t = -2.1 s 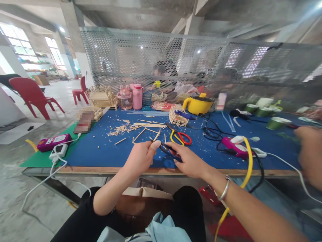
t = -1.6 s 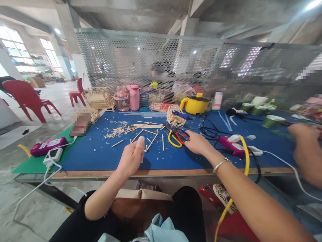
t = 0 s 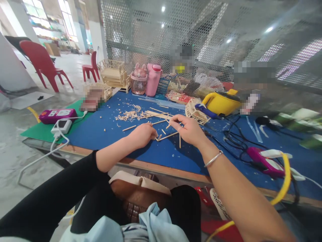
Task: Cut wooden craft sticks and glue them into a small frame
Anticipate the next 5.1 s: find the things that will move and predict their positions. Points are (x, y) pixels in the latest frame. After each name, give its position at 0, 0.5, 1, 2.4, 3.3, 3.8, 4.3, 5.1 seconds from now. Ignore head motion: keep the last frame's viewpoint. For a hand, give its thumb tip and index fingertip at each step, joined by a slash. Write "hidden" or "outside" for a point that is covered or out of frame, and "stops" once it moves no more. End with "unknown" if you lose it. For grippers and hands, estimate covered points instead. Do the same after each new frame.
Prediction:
long wooden craft stick: (180, 141) (180, 141) (192, 141) hidden (188, 135) stops
left hand: (153, 135)/(157, 139) (158, 129)/(158, 136) (156, 127)/(156, 134) (150, 138)/(149, 115) (153, 134)/(161, 114) (154, 135)/(158, 113) (154, 135)/(159, 116) (153, 135)/(162, 117)
right hand: (172, 122)/(171, 124) (179, 121)/(180, 125) (192, 144)/(195, 144) (156, 130)/(157, 134) (159, 137)/(157, 136) (154, 135)/(155, 133) (154, 136)/(155, 134) (159, 138)/(158, 131)

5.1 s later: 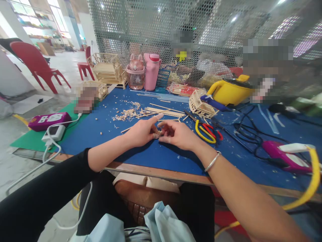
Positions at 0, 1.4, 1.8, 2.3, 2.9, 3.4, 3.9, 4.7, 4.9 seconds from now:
small wooden stick piece: (159, 133) (166, 138) (166, 138) (166, 137) (168, 138) (169, 138) (169, 138) (171, 135) (171, 135)
left hand: (154, 135)/(162, 115) (162, 139)/(170, 116) (159, 138)/(168, 117) (164, 139)/(170, 118) (166, 139)/(171, 117) (168, 140)/(172, 120) (170, 140)/(174, 129) (170, 139)/(176, 136) (168, 139)/(176, 137)
right hand: (161, 138)/(160, 130) (171, 135)/(168, 137) (170, 135)/(170, 139) (170, 135)/(167, 134) (174, 136)/(169, 138) (177, 128)/(172, 125) (189, 116)/(190, 119) (220, 127)/(222, 128) (215, 134)/(217, 133)

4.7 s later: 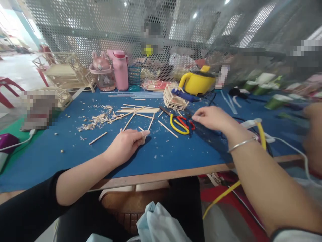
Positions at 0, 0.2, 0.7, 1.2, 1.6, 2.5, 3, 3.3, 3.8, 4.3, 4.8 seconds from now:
red and yellow scissors: (177, 120) (177, 120) (175, 120) (181, 120) (186, 121) (179, 135) (158, 136) (159, 136) (158, 137) stops
small wooden stick piece: (144, 135) (145, 135) (145, 134) (141, 139) (141, 140) (138, 132) (140, 134) (143, 133) stops
long wooden craft stick: (168, 129) (168, 129) (168, 129) (168, 129) (167, 127) (164, 142) hidden hidden hidden hidden hidden
left hand: (143, 139)/(150, 134) (142, 139)/(150, 135) (142, 139)/(150, 135) (140, 140)/(143, 117) (141, 141)/(145, 136) (139, 131)/(142, 127) (143, 134)/(146, 138) (142, 137)/(148, 137) (143, 138)/(149, 138) (143, 139)/(148, 138) (142, 142)/(151, 137)
right hand: (190, 117)/(192, 118) (187, 124)/(189, 123) (183, 126)/(181, 122) (182, 125)/(179, 115) (177, 127)/(185, 126) (169, 139)/(173, 129) (151, 152)/(152, 131) (152, 155)/(152, 130) (150, 157)/(149, 130) (150, 157)/(149, 129) (148, 159)/(149, 132)

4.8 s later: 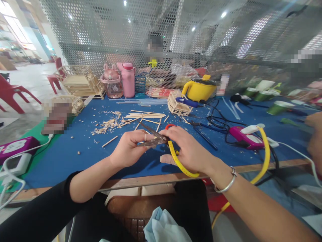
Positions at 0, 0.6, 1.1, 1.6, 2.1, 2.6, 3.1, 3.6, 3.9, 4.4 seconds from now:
left hand: (153, 144)/(161, 140) (154, 140)/(157, 139) (154, 141)/(153, 139) (155, 142)/(155, 141) (156, 144)/(156, 143) (154, 145)/(156, 146) (154, 139)/(155, 141) (152, 141)/(155, 141) (152, 141)/(157, 142) (153, 143)/(157, 146)
right hand: (159, 160)/(158, 135) (157, 158)/(159, 133) (157, 159)/(158, 131) (158, 164)/(158, 134) (157, 165)/(158, 137) (160, 162)/(161, 137) (157, 161)/(159, 134) (158, 163)/(159, 132) (158, 165)/(159, 133) (154, 160)/(159, 128)

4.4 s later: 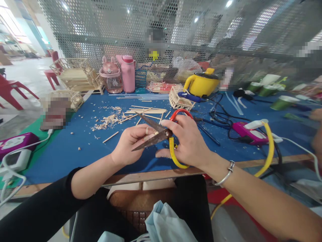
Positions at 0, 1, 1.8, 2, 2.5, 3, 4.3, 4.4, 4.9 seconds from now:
red and yellow scissors: (169, 134) (167, 136) (170, 133) (170, 134) (170, 134) (169, 136) (183, 129) (184, 129) (184, 123)
small wooden stick piece: (155, 134) (153, 138) (153, 132) (153, 132) (154, 133) (153, 134) (148, 140) (147, 140) (150, 139)
left hand: (155, 138)/(159, 141) (156, 135)/(157, 137) (154, 134)/(157, 137) (153, 135)/(158, 137) (154, 136)/(159, 138) (153, 136)/(159, 139) (147, 136)/(150, 138) (146, 137)/(150, 139) (150, 135)/(153, 137)
right hand: (156, 155)/(161, 123) (154, 156)/(157, 132) (161, 163)/(159, 128) (161, 166)/(159, 129) (163, 169)/(159, 129) (162, 170)/(160, 131) (180, 131)/(176, 121) (184, 133)/(179, 124) (185, 125)/(180, 119)

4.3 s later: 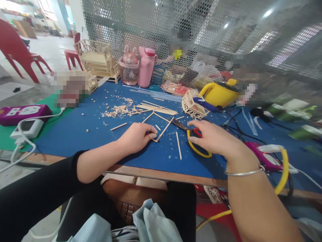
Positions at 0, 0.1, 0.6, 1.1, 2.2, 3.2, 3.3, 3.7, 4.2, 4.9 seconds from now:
red and yellow scissors: (191, 135) (192, 136) (194, 130) (204, 138) stops
small wooden stick piece: (155, 138) (155, 138) (158, 137) (159, 136) (162, 133) (162, 133) (162, 132) (159, 134) (157, 135) (161, 133)
left hand: (156, 134)/(158, 137) (155, 134)/(157, 137) (159, 133)/(160, 137) (163, 137)/(160, 139) (157, 140)/(160, 117) (158, 134)/(162, 116) (158, 135)/(161, 115) (158, 136)/(162, 116) (157, 137)/(157, 114) (159, 137)/(160, 115)
right hand: (189, 136)/(187, 125) (192, 139)/(188, 129) (196, 132)/(191, 125) (163, 135)/(159, 134) (167, 131)/(167, 134) (164, 136)/(161, 135) (164, 136)/(161, 135) (161, 137)/(158, 133) (159, 135)/(157, 136) (162, 136)/(159, 133)

